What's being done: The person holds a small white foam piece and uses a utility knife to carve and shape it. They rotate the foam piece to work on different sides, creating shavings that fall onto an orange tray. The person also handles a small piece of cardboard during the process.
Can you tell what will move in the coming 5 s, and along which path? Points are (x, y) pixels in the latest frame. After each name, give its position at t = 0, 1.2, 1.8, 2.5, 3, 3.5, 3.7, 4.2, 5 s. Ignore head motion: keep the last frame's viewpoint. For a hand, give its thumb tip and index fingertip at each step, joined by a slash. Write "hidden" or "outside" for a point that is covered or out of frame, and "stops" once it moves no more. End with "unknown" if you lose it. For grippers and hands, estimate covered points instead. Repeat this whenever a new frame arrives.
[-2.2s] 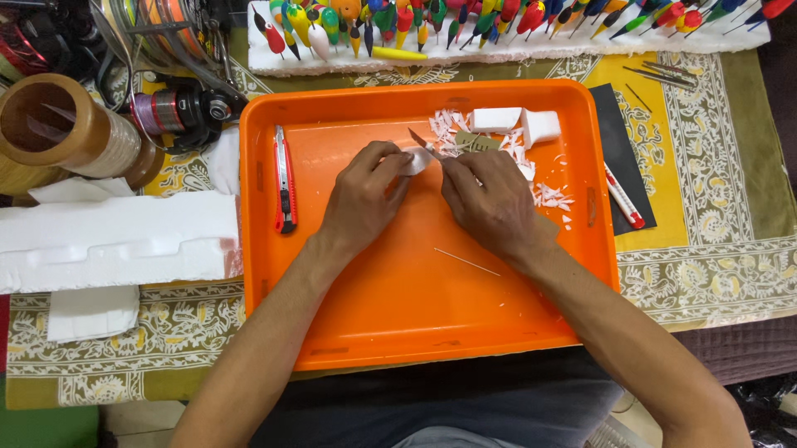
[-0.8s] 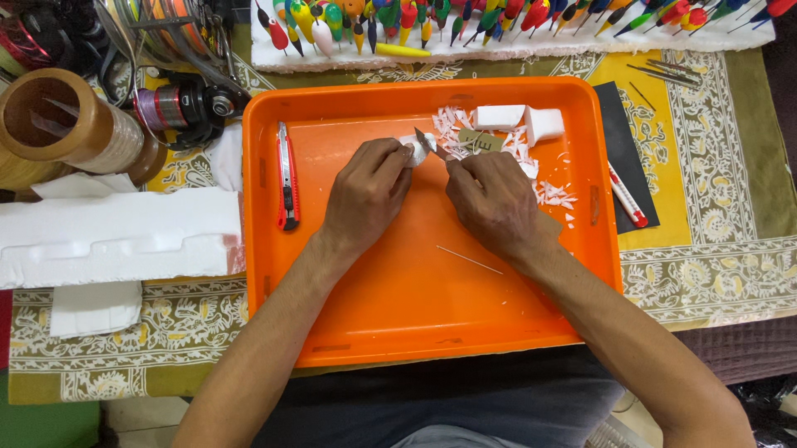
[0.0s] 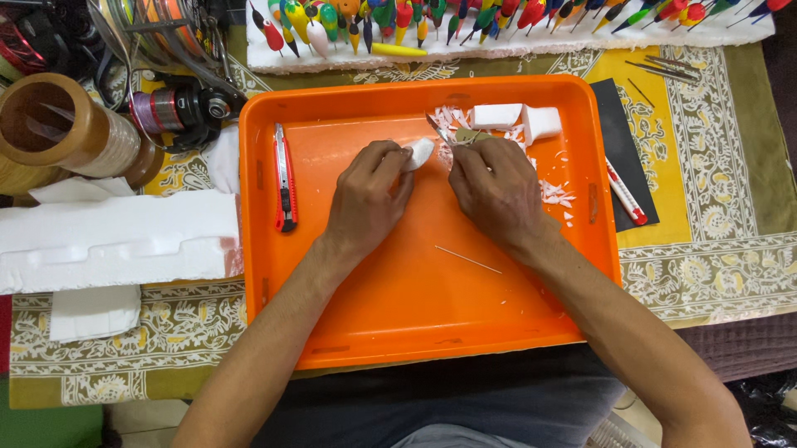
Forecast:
small white foam piece: (417, 154) (405, 144) (408, 143) (410, 149) (402, 184) (404, 184) (411, 179) (410, 156) (420, 164)
bare utility knife blade: (440, 132) (438, 143) (447, 125) (444, 120) (453, 121) (451, 122) (451, 125) (441, 136) (422, 144)
left hand: (404, 163)/(408, 159) (401, 157)/(400, 150) (407, 155)/(399, 129) (413, 158)/(402, 121) (401, 190)/(395, 155) (382, 210)/(409, 169) (397, 203)/(416, 174) (399, 166)/(401, 152) (416, 172)/(414, 167)
right hand: (464, 151)/(462, 157) (459, 162)/(456, 172) (466, 139)/(457, 137) (462, 141)/(456, 136) (468, 141)/(465, 135) (467, 144)/(464, 137) (466, 145)/(463, 138) (460, 156)/(452, 145) (447, 162)/(446, 170)

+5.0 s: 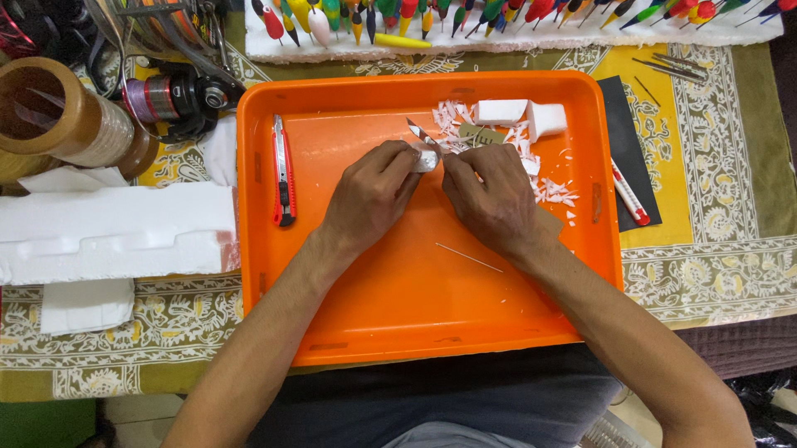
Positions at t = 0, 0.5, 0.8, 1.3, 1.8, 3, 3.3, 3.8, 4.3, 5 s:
small white foam piece: (423, 159) (413, 145) (414, 142) (418, 160) (420, 159) (413, 145) (414, 157) (413, 155) (407, 139) (416, 158)
bare utility knife blade: (426, 138) (433, 133) (445, 130) (422, 137) (426, 137) (434, 128) (422, 135) (427, 135) (445, 131) (425, 137)
left hand: (419, 167)/(417, 162) (405, 156)/(405, 154) (403, 153)/(402, 148) (420, 168)/(413, 158) (421, 168)/(415, 162) (418, 157)/(406, 152) (425, 164)/(413, 158) (424, 163)/(412, 157) (413, 153)/(398, 143) (423, 168)/(411, 156)
right hand: (451, 158)/(450, 166) (466, 156)/(457, 164) (472, 149)/(463, 153) (448, 157)/(446, 169) (453, 159)/(450, 170) (464, 151)/(458, 163) (448, 156)/(446, 169) (451, 155)/(448, 166) (473, 152)/(464, 159) (448, 157)/(449, 171)

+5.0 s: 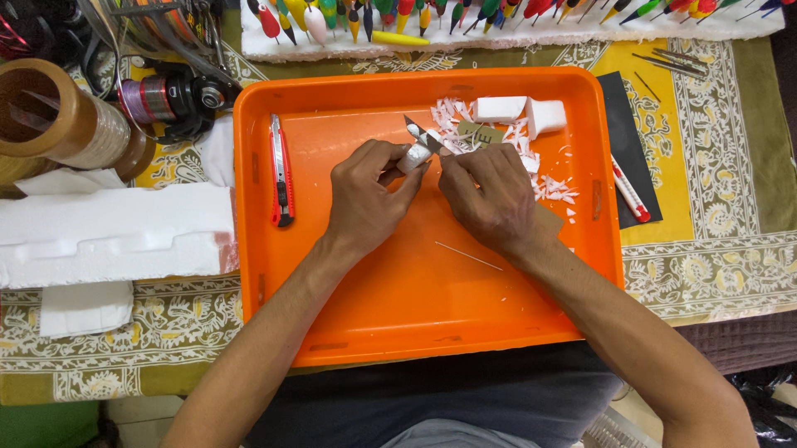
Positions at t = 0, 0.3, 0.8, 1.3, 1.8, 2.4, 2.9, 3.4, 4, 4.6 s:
small white foam piece: (415, 157) (416, 155) (415, 154) (418, 157) (416, 152) (414, 158) (414, 146) (407, 127) (405, 135) (392, 155)
bare utility knife blade: (423, 136) (427, 136) (427, 134) (424, 136) (434, 135) (421, 136) (434, 132) (465, 113) (453, 193) (461, 213)
left hand: (423, 167)/(410, 155) (422, 165)/(409, 152) (421, 163)/(409, 153) (421, 164)/(414, 154) (418, 162)/(409, 149) (425, 166)/(413, 158) (419, 160)/(407, 151) (402, 141)/(390, 110) (384, 123)/(406, 101) (379, 139)/(386, 126)
right hand: (447, 156)/(448, 170) (452, 154)/(451, 170) (454, 152)/(449, 167) (450, 154)/(452, 172) (457, 151)/(458, 165) (447, 156)/(446, 172) (461, 150)/(457, 165) (475, 144)/(479, 115) (479, 220)/(467, 208) (486, 225)/(478, 218)

